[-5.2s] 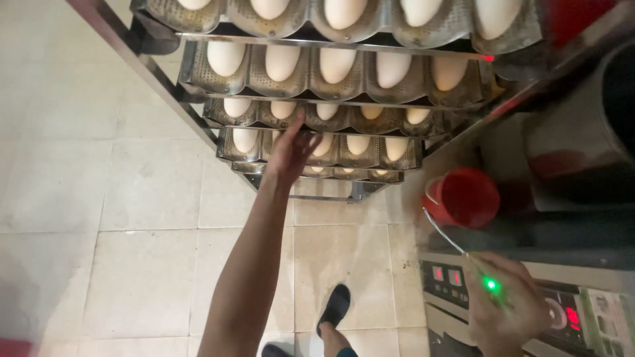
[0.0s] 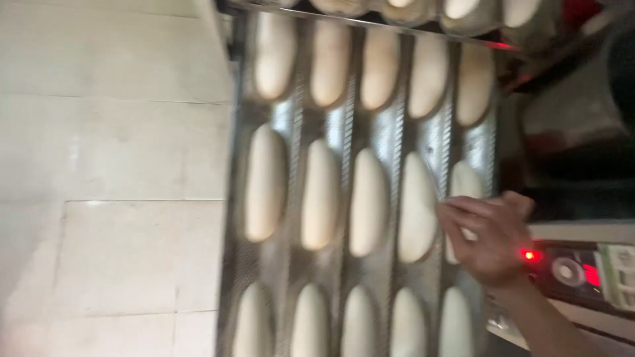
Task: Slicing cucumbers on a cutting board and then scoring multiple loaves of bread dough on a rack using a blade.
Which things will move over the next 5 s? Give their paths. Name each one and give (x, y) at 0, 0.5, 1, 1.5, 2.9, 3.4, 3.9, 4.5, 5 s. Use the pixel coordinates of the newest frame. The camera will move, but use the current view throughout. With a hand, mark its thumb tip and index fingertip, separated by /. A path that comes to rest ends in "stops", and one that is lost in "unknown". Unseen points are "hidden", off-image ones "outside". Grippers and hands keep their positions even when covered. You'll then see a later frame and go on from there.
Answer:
scoring blade with thin curved handle: hidden (285, 114) (343, 155) (367, 249) (432, 242) (494, 151) (463, 246) (279, 184) (343, 242)
perforated metal tray of dough loaves: hidden hidden (398, 188) (390, 200) hidden hidden (360, 170) (384, 153) (385, 152)
right hand: (436, 208)/(441, 207) (290, 129)/(288, 134) (355, 181)/(358, 186) (383, 255)/(412, 274) (455, 270)/(452, 263) (493, 164)/(498, 170) (464, 270)/(473, 277) (288, 201)/(288, 209) (368, 283)/(370, 288)

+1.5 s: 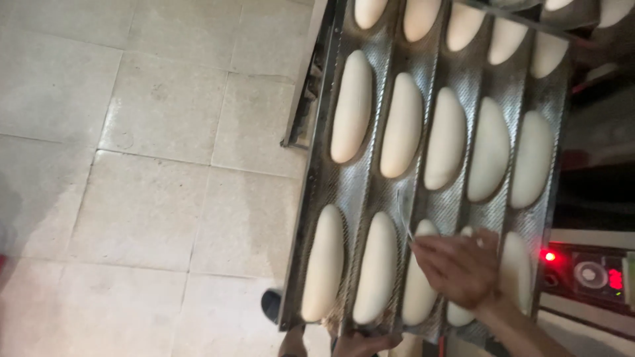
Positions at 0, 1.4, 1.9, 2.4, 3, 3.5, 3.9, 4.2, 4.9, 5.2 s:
scoring blade with thin curved handle: (405, 220) (467, 221) (551, 138) (514, 219) (360, 134) (401, 202) (412, 160) (442, 215) (489, 187) (510, 174)
perforated metal tray of dough loaves: (432, 178) hidden hidden (407, 146) (445, 125) (445, 125) (440, 129) (442, 123) (440, 125) (433, 126)
right hand: (422, 226)/(447, 247) (487, 249)/(486, 242) (547, 151)/(552, 157) (512, 242)/(520, 247) (364, 153)/(365, 159) (420, 242)/(422, 246) (413, 187)/(420, 191) (466, 266)/(470, 275) (492, 304)/(479, 299) (517, 197)/(524, 204)

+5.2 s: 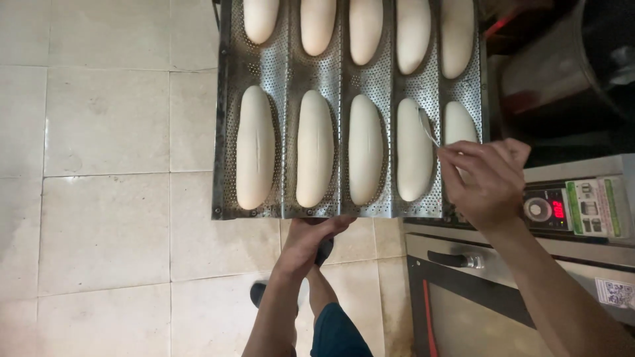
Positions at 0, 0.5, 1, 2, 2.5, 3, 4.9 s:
scoring blade with thin curved handle: (428, 129) (427, 132) (426, 128) (466, 230) (467, 178) (427, 121) (284, 96)
perforated metal tray of dough loaves: (355, 94) (354, 97) (354, 98) (351, 99) (350, 26) outside outside
left hand: (346, 221)/(346, 207) (353, 220)/(341, 211) (345, 221)/(340, 217) (334, 224)/(335, 215) (322, 78)/(328, 82) (317, 55)/(321, 67) unknown
right hand: (438, 151)/(444, 156) (433, 148)/(435, 149) (430, 151)/(433, 153) (474, 254)/(483, 256) (473, 203)/(482, 206) (435, 138)/(442, 137) (297, 120)/(302, 127)

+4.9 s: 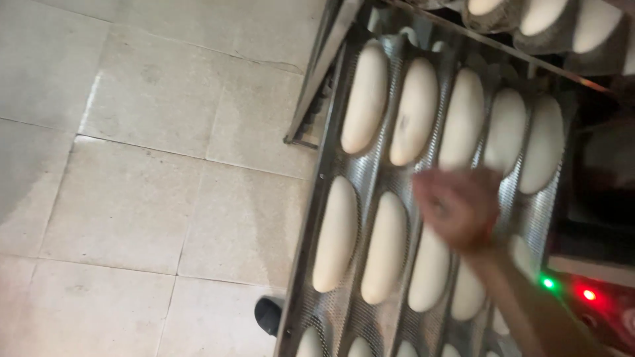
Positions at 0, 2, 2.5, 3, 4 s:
scoring blade with thin curved handle: (406, 144) (541, 172) (522, 205) (417, 154) (437, 126)
right hand: (413, 175)/(420, 187) (540, 199)/(547, 211) (519, 244)/(530, 244) (423, 179)/(427, 188) (440, 142)/(441, 153)

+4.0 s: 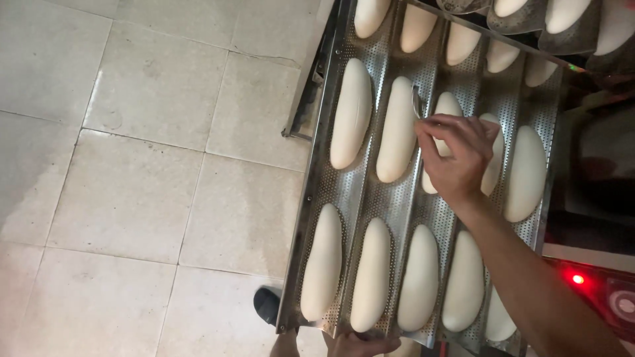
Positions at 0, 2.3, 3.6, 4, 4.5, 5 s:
scoring blade with thin curved handle: (416, 104) (507, 207) (339, 198) (402, 150) (418, 233) (441, 193)
perforated metal tray of dough loaves: (432, 188) (372, 184) (439, 134) (436, 139) (431, 136) (430, 139)
left hand: (398, 341)/(374, 333) (336, 338)/(326, 320) (412, 251)/(407, 242) (416, 248)/(404, 242) (401, 259)/(402, 233) (400, 266)/(401, 229)
right hand: (420, 121)/(420, 131) (511, 250)/(511, 243) (356, 251)/(340, 249) (405, 170)/(409, 179) (445, 292)/(437, 288) (440, 228)/(450, 231)

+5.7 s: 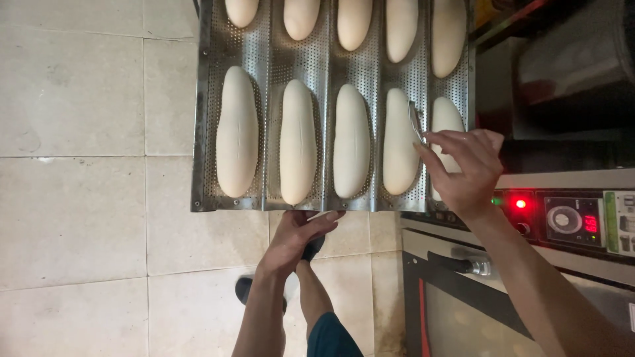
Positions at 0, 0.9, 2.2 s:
scoring blade with thin curved handle: (416, 124) (461, 159) (432, 153)
perforated metal tray of dough loaves: (342, 94) (338, 100) outside
left hand: (343, 212)/(341, 213) (330, 211)/(330, 197) (323, 1)/(321, 5)
right hand: (416, 142)/(424, 139) (475, 191)/(478, 194) (446, 171)/(451, 170)

